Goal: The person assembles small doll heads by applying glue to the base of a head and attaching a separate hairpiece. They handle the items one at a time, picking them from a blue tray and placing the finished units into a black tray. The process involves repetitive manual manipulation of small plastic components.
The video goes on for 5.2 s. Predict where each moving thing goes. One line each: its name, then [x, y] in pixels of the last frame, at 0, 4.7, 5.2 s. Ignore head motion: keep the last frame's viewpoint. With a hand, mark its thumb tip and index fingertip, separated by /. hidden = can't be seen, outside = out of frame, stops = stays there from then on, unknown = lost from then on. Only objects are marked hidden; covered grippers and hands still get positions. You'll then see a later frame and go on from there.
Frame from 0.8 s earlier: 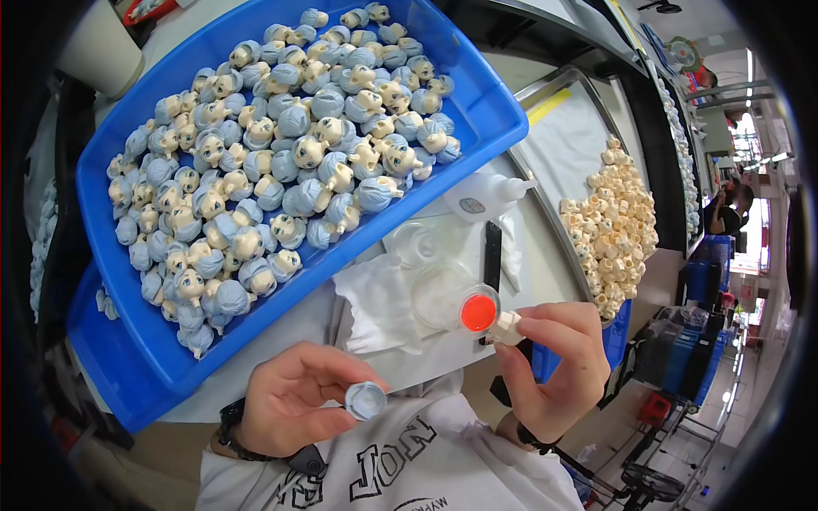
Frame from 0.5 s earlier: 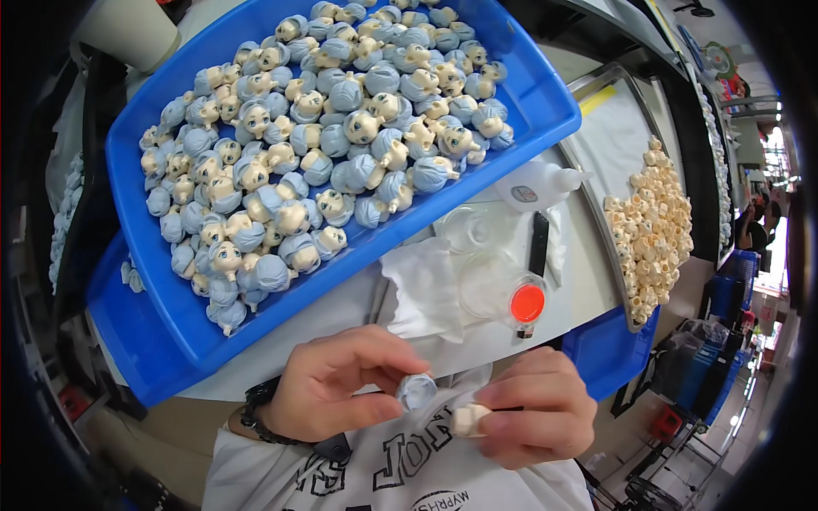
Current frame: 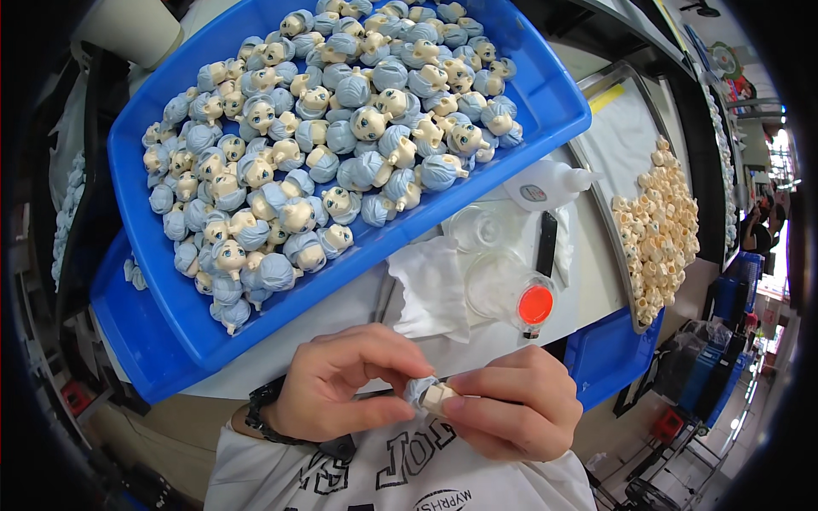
white glue squeeze bottle: [546, 185] [600, 344] [600, 344]
right hand: [459, 409]/[453, 396] [596, 358]/[598, 312] [595, 361]/[596, 316]

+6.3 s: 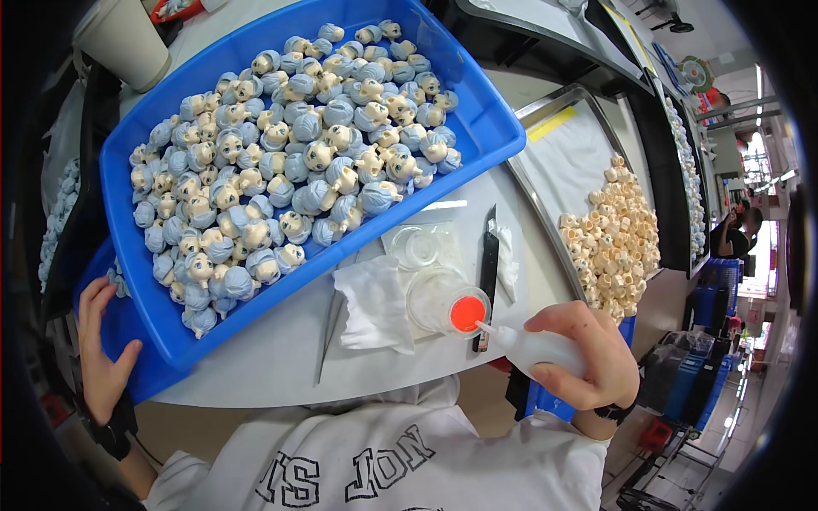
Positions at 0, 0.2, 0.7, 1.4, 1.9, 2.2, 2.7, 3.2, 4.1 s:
white glue squeeze bottle: [543, 353] [541, 353] [540, 350] [537, 345] [557, 270] [493, 206] [479, 202] stops
handful of light blue hairpieces: hidden hidden hidden hidden [130, 284] [132, 287] [136, 292] [136, 289] [291, 424]
left hand: [132, 353]/[110, 288] [137, 348]/[110, 268] [154, 341]/[102, 252] [152, 337]/[106, 265] [157, 345]/[113, 261] [163, 336]/[118, 253] [159, 324]/[123, 265] [135, 306]/[132, 275] [273, 409]/[311, 406]

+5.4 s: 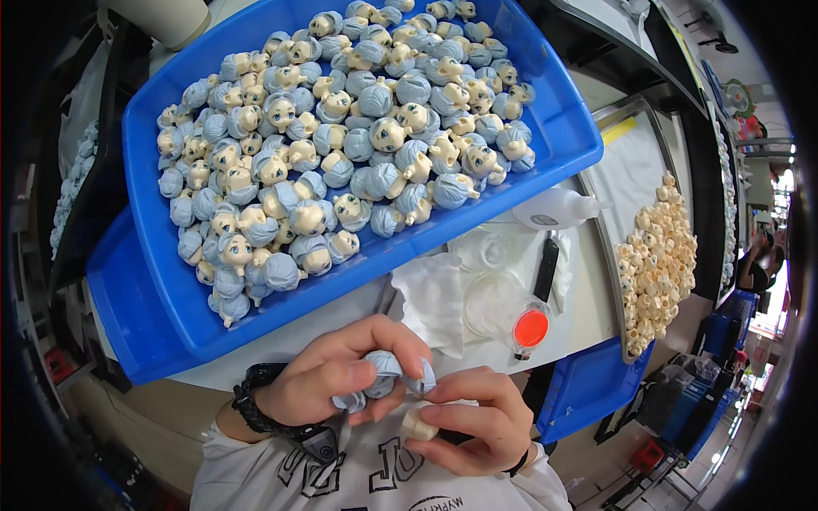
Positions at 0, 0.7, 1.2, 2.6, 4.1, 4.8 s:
handful of light blue hairpieces: [381, 378] [397, 361] [393, 382] [379, 387] [382, 388] [372, 388]
cream doll head: [419, 425] [398, 427] [417, 447] [543, 339] [458, 425] [433, 416]
left hand: [366, 364]/[420, 360] [383, 369]/[425, 344] [404, 415]/[432, 373] [401, 428]/[421, 378] [407, 431]/[425, 382] [405, 430]/[419, 392]
right hand: [407, 439]/[425, 411] [386, 443]/[406, 417] [399, 457]/[425, 438] [539, 357]/[554, 330] [438, 433]/[477, 413] [398, 432]/[432, 389]

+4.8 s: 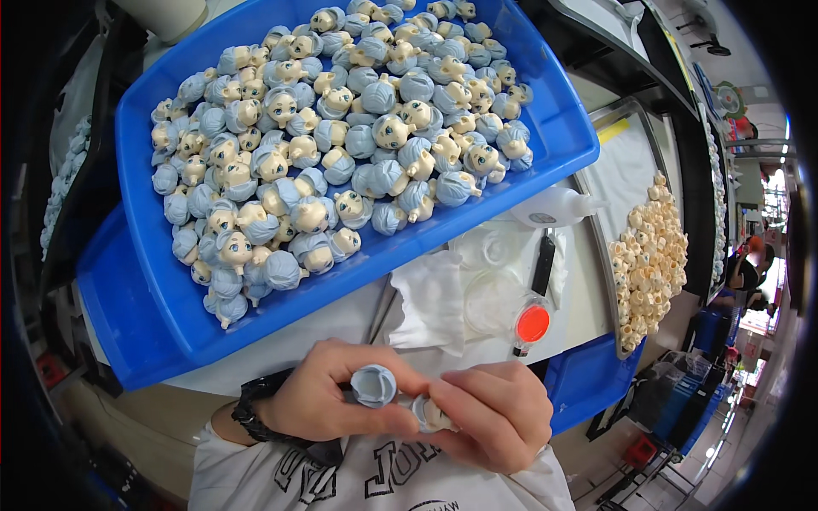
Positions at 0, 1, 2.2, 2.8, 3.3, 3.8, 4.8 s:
handful of light blue hairpieces: [376, 388] [226, 331] [397, 404] [399, 375] [414, 389] [451, 383] [463, 383]
cream doll head: [437, 414] [194, 285] hidden hidden hidden hidden hidden
cream doll head: hidden hidden [525, 423] [497, 367] [495, 363] [494, 389] [515, 366]
clear jar with red glue cap: [509, 310] [509, 310] [509, 310] [506, 309] [508, 302] [512, 300] [516, 282]
left hand: [411, 430]/[422, 391] [174, 279]/[251, 279] [404, 434]/[432, 391] [397, 387]/[429, 355] [428, 404]/[447, 313] [464, 403]/[471, 294] [477, 402]/[472, 287]
right hand: [401, 431]/[437, 387] [660, 309]/[674, 294] [520, 434]/[534, 416] [487, 388]/[499, 358] [491, 377]/[504, 350] [478, 398]/[503, 370] [503, 379]/[520, 349]

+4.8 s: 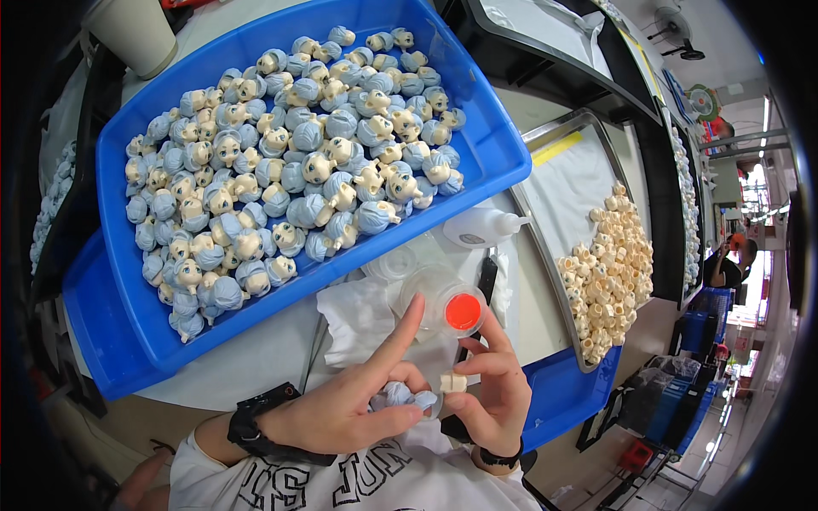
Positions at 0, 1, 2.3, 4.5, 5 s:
handful of light blue hairpieces: [400, 399] [341, 384] [335, 390] [312, 414] [282, 385]
cream doll head: [454, 383] [468, 404] [481, 322] [352, 441] hidden
left hand: [413, 417]/[408, 308] [343, 400]/[376, 364] [353, 418]/[371, 376] [336, 451]/[352, 425] [279, 378]/[327, 306]
right hand: [443, 396]/[458, 366] [454, 425]/[477, 395] [484, 339]/[491, 309] [334, 471]/[352, 400] [607, 218]/[608, 205]

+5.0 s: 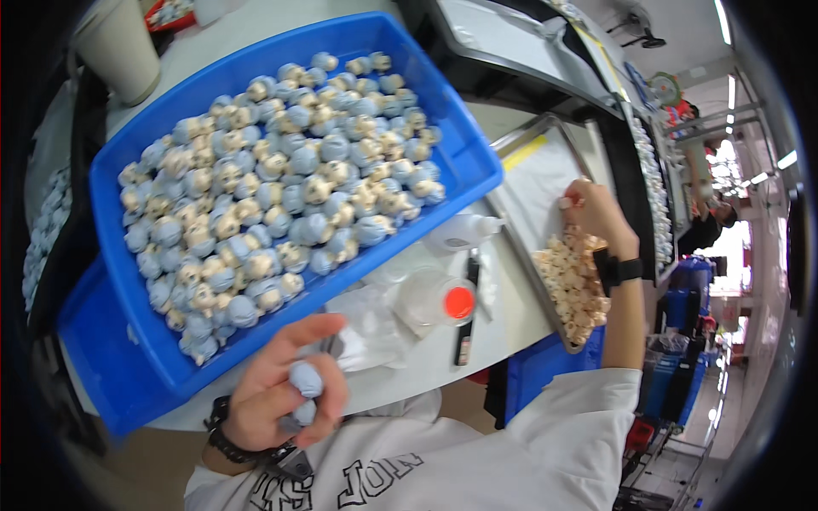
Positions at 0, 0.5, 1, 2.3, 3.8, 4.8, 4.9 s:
handful of light blue hairpieces: [303, 393] [342, 429] [335, 400] [305, 369] [325, 390] [336, 416] [300, 404]
cream doll head: [565, 203] hidden hidden [467, 311] [380, 400] [363, 415] [271, 364]
left hand: [300, 387]/[333, 316] [343, 456]/[401, 424] [358, 418]/[375, 397] [274, 325]/[332, 343] [366, 412]/[365, 380] [347, 441]/[367, 407] [268, 416]/[331, 361]
right hand: [574, 210]/[574, 197] [399, 467]/[388, 450] [353, 421]/[363, 410] [470, 329]/[475, 295] [383, 417]/[388, 388] [398, 439]/[410, 379] [500, 369]/[525, 308]

